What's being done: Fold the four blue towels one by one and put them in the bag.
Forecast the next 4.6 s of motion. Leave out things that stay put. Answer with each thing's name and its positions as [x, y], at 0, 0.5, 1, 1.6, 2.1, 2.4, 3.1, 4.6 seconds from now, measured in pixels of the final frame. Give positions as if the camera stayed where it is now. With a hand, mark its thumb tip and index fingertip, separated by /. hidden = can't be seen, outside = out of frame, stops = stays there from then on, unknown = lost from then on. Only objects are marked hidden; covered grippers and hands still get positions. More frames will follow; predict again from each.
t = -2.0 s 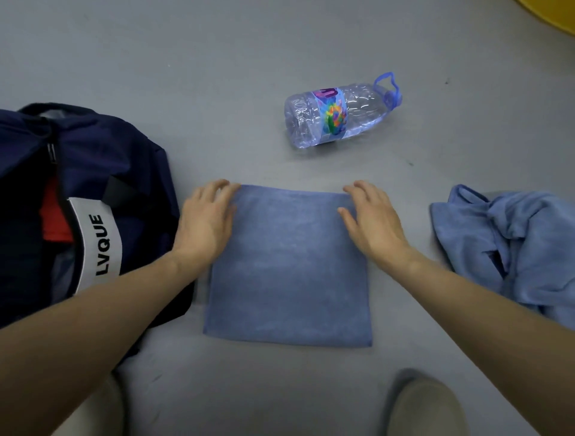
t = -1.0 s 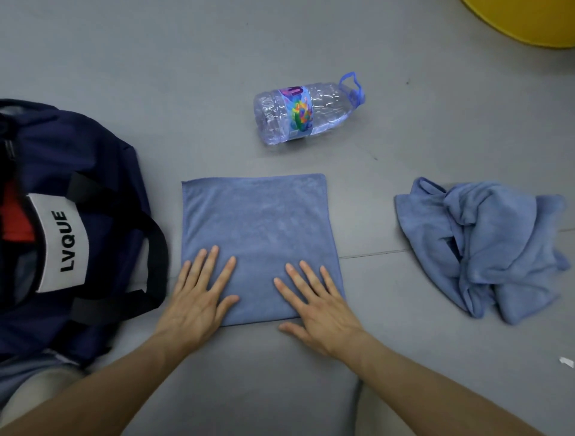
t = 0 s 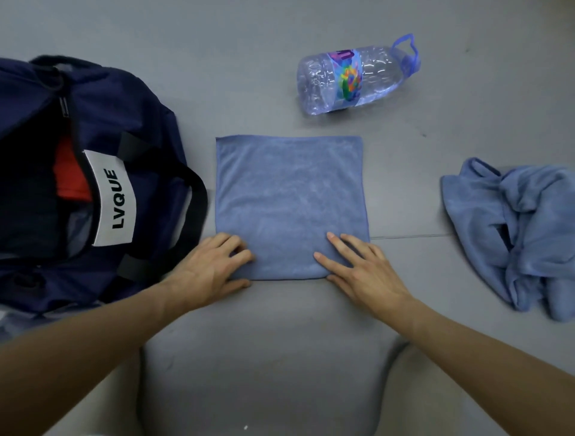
blue towel: [290, 207] [291, 205] [288, 209] [290, 223] [289, 216] [285, 215] stops
left hand: [248, 282]/[249, 258] [235, 266]/[240, 261] [229, 255]/[230, 259] [223, 195]/[226, 199] [238, 217]/[244, 205] [267, 233]/[260, 205] [267, 291]/[273, 273] [258, 244]/[258, 241]
right hand: [331, 272]/[322, 253] [328, 274]/[320, 254] [358, 272]/[343, 256] [357, 203]/[357, 210] [337, 216]/[330, 193] [331, 234]/[328, 213] [301, 294]/[291, 258] [297, 248]/[301, 242]

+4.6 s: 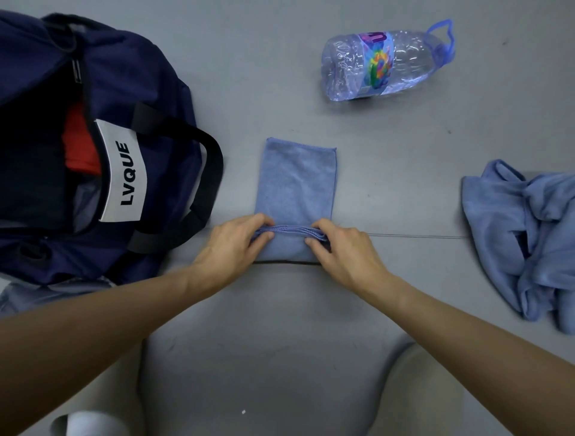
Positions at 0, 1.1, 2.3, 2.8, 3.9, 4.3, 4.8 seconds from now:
blue towel: [296, 202] [295, 198] [288, 215] [289, 215] [284, 215] [279, 218] [279, 224]
left hand: [269, 231]/[269, 228] [265, 245]/[287, 227] [273, 229]/[267, 218] [264, 253]/[276, 220] [265, 203]/[264, 182] [263, 190]/[248, 170] [270, 215]/[265, 180]
right hand: [309, 238]/[312, 233] [307, 273]/[305, 228] [309, 246]/[302, 220] [311, 255]/[304, 217] [304, 222]/[297, 188] [301, 226]/[277, 199] [284, 236]/[282, 194]

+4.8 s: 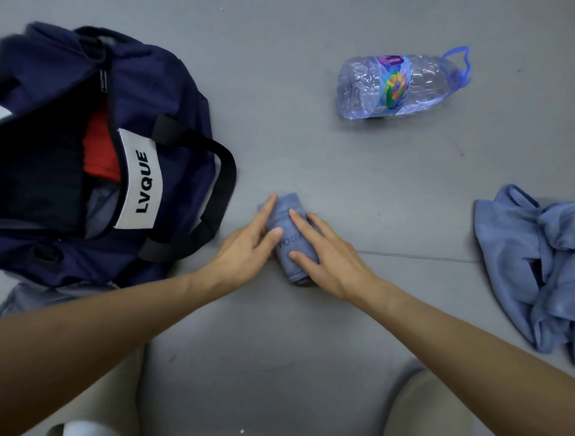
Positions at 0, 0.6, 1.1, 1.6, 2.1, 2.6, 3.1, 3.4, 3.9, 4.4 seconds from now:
blue towel: [289, 238] outside [93, 195] [109, 208] [128, 211] [130, 204] [151, 208] [83, 223] hidden hidden
left hand: [280, 229]/[277, 193] [43, 129]/[6, 52] [112, 214]/[113, 169] [121, 228]/[126, 178] [127, 240]/[156, 198] [137, 221]/[143, 170] [165, 240]/[171, 194] [76, 155]/[45, 95] [445, 262]/[468, 164] [553, 306]/[545, 230]
right hand: [293, 251]/[293, 208] [101, 171]/[70, 91] [105, 224]/[117, 201] [138, 258]/[133, 223] [99, 245]/[119, 246] [103, 260]/[114, 241] [128, 255]/[132, 246] [197, 240]/[177, 178] [467, 242]/[500, 183] [568, 280]/outside

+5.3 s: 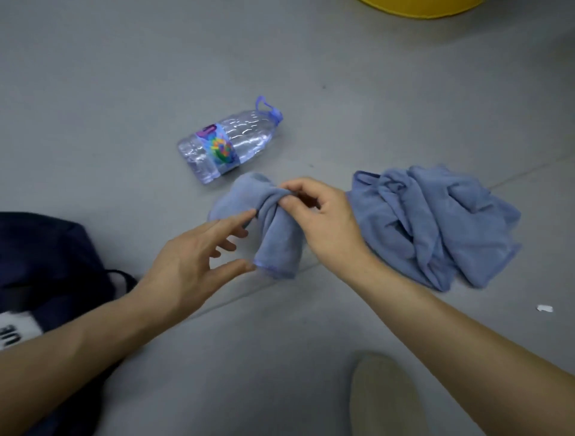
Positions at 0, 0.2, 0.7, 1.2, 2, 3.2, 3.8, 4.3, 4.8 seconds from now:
blue towel: [265, 220] [179, 261] [195, 291] [183, 283] [194, 324] [119, 314] [115, 291] outside hidden
left hand: [258, 265]/[255, 212] [181, 287]/[181, 254] [157, 312]/[149, 281] [172, 296]/[171, 295] [163, 293]/[163, 283] [98, 268]/[103, 251] outside unknown
right hand: [284, 200]/[276, 196] [201, 231]/[190, 229] [239, 275]/[234, 279] [179, 315]/[183, 299] [209, 379]/[224, 377] [139, 278]/[141, 278] [209, 228]/[222, 230] unknown

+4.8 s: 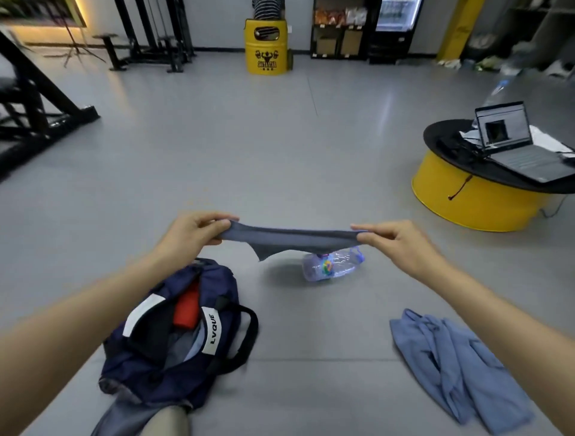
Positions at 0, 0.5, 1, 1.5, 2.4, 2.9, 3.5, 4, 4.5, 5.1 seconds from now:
blue towel: [292, 239] [289, 327] [287, 370] [287, 371] [288, 372] [291, 363] [291, 379] [292, 378] [296, 373] [293, 349]
left hand: [226, 224]/[238, 221] [243, 389]/[240, 398] [239, 434]/outside outside [290, 324]/[291, 299] [290, 327]/[286, 299] [286, 332]/[287, 305] outside/[265, 422] outside [252, 422]/[254, 422]
right hand: [357, 236]/[349, 229] [331, 401]/[324, 393] outside outside [314, 317]/[320, 305] [321, 306]/[328, 290] [317, 374]/[317, 348] outside outside [316, 401]/[309, 400]

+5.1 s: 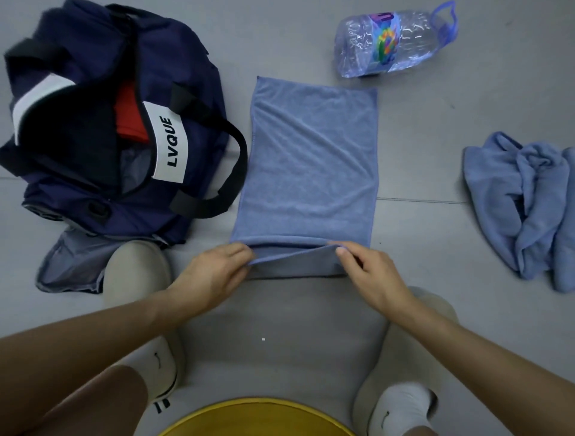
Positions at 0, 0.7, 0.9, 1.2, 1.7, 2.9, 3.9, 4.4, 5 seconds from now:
blue towel: [310, 180] [314, 160] [316, 151] [313, 149] [316, 152] [321, 173] stops
left hand: [247, 266]/[251, 263] [261, 95]/[265, 96] [260, 69]/[267, 75] [263, 61]/[264, 60] [299, 173]/[292, 147] [273, 235]/[286, 206] [245, 226]/[273, 199] [232, 239]/[263, 208] [259, 223]/[258, 224]
right hand: [340, 249]/[328, 246] [388, 117]/[384, 127] [386, 83]/[392, 103] [380, 76]/[384, 89] [327, 165]/[335, 134] [348, 258]/[344, 229] [366, 241]/[354, 221] [373, 240]/[357, 221] [374, 236]/[365, 226]

